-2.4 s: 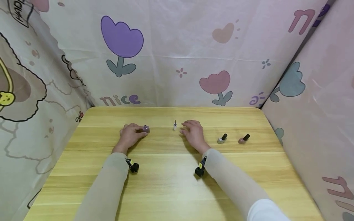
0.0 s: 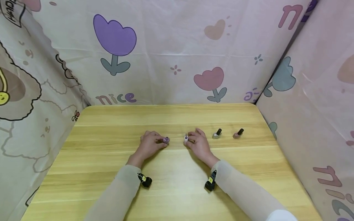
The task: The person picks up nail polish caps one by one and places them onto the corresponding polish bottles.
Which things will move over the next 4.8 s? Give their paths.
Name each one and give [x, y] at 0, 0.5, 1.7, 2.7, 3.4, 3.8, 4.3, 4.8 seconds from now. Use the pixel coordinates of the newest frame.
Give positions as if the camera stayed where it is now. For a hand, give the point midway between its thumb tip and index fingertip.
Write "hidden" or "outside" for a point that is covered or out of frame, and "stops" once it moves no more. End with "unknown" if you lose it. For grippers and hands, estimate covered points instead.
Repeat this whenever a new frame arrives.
purple nail polish bottle: [166, 141] [169, 144] [169, 146] [175, 146] stops
white nail polish brush cap: [186, 140] [193, 144] [189, 146] stops
left hand: [162, 144] [164, 147] [162, 149] [170, 150] stops
right hand: [182, 142] [189, 147] [185, 149] stops

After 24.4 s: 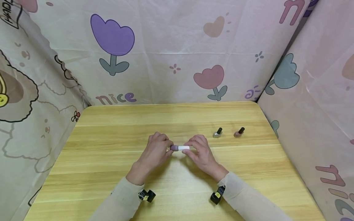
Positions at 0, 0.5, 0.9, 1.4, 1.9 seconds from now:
purple nail polish bottle: [174, 148] [174, 148] [174, 149] [177, 145] [179, 137]
white nail polish brush cap: [184, 148] [184, 148] [184, 148] [183, 143] [181, 131]
left hand: [170, 151] [170, 151] [170, 152] [174, 148] [177, 141]
right hand: [181, 150] [181, 151] [181, 151] [179, 145] [177, 133]

